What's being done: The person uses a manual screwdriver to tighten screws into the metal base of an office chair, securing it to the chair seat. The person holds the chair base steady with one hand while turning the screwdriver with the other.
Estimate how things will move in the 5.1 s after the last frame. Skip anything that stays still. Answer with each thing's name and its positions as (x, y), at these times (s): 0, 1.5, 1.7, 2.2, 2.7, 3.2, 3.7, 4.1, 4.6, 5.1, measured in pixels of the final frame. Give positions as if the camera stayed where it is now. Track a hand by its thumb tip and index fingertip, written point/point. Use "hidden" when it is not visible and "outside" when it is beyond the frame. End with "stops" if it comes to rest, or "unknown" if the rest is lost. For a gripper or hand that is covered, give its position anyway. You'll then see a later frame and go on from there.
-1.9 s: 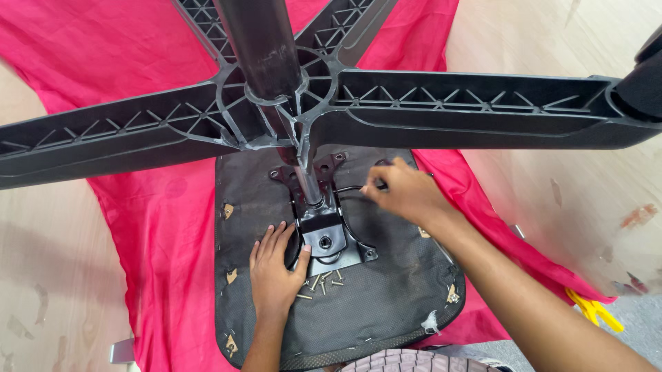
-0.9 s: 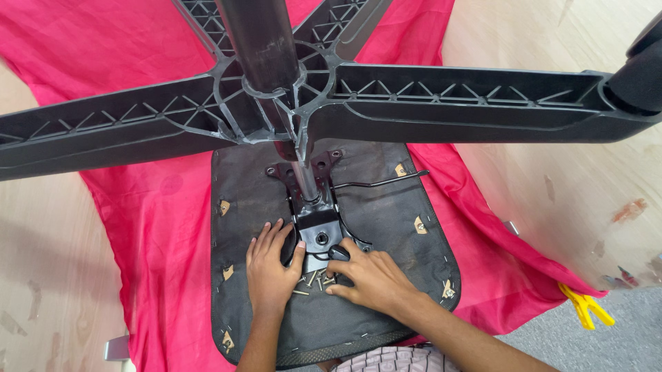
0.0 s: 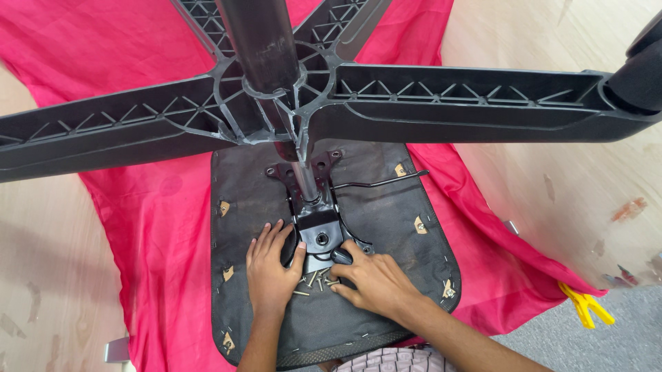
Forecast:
black-handled screwdriver: (342, 257) (461, 211) (453, 204) (465, 213) (470, 214) (450, 194) (447, 181) (447, 189) (449, 192) (436, 190)
right hand: (334, 292)/(336, 276) (450, 202)/(479, 190) (436, 198)/(455, 187) (452, 202)/(460, 205) (456, 202)/(464, 206) (433, 189)/(464, 163) (434, 177)/(455, 146) (435, 177)/(452, 161) (434, 178)/(453, 166) (426, 187)/(440, 159)

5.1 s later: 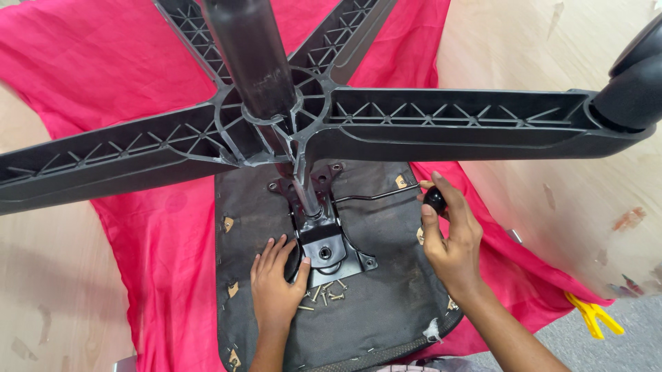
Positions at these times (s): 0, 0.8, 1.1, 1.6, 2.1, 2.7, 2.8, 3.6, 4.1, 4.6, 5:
black-handled screwdriver: (433, 205) (447, 203) (447, 204) (438, 201) (428, 203) (439, 204) stops
right hand: (423, 202)/(436, 174) (443, 194)/(452, 178) (448, 194)/(454, 177) (436, 195)/(444, 177) (421, 199)/(428, 179) (432, 193)/(443, 178) (442, 194)/(450, 175) (431, 193)/(439, 177) (437, 192)/(445, 169) (441, 199)/(449, 178) (441, 198)/(451, 177)

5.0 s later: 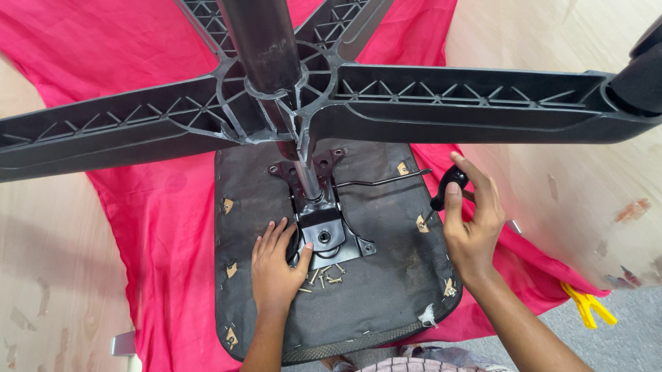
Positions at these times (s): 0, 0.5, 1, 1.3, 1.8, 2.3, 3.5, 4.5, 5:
black-handled screwdriver: (446, 190) (447, 190) (446, 191) (443, 191) (457, 190) (454, 192) (433, 180) (435, 180) (440, 180)
right hand: (450, 183)/(461, 161) (443, 184)/(458, 164) (440, 183)/(453, 165) (441, 182)/(448, 165) (450, 177)/(466, 166) (448, 181)/(462, 171) (431, 172)/(443, 147) (433, 174)/(448, 147) (433, 169)/(449, 154)

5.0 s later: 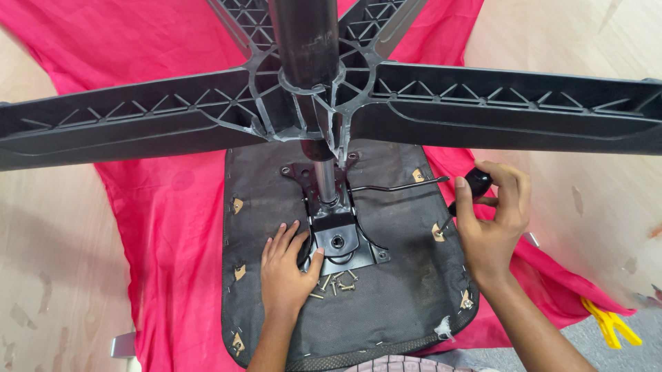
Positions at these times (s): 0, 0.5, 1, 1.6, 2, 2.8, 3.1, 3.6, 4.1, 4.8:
right hand: (460, 181)/(479, 166) (459, 183)/(470, 168) (470, 187)/(481, 174) (478, 185)/(485, 164) (472, 185)/(481, 162) (471, 188)/(479, 167) (473, 185)/(486, 163) (473, 190)/(486, 166) (465, 192)/(481, 175) (477, 191)/(483, 172)

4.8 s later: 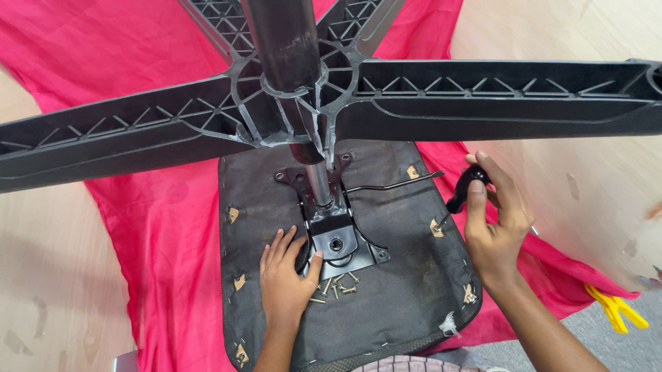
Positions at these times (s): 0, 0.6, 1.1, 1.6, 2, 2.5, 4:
right hand: (473, 183)/(477, 163) (460, 188)/(470, 167) (460, 183)/(475, 164) (453, 182)/(466, 164) (455, 182)/(468, 164) (457, 182)/(472, 166) (471, 180)/(478, 156)

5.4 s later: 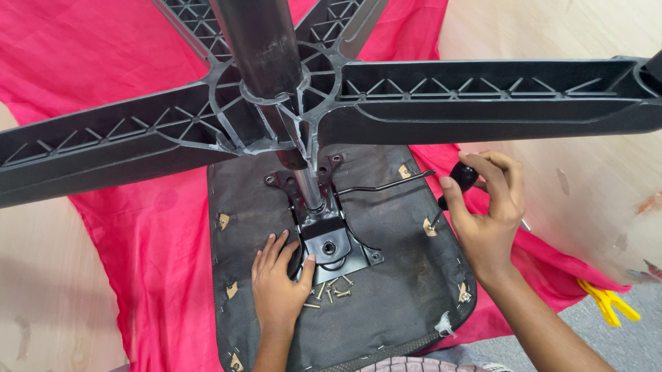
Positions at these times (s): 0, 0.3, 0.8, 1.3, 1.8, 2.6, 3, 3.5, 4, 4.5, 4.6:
right hand: (450, 173)/(462, 154) (464, 174)/(472, 148) (463, 174)/(466, 147) (457, 168)/(461, 150) (449, 166)/(455, 148) (460, 161)/(461, 145) (462, 164)/(465, 147) (464, 165)/(469, 144) (462, 167)/(467, 148) (457, 163)/(462, 147) (459, 160)/(463, 144)

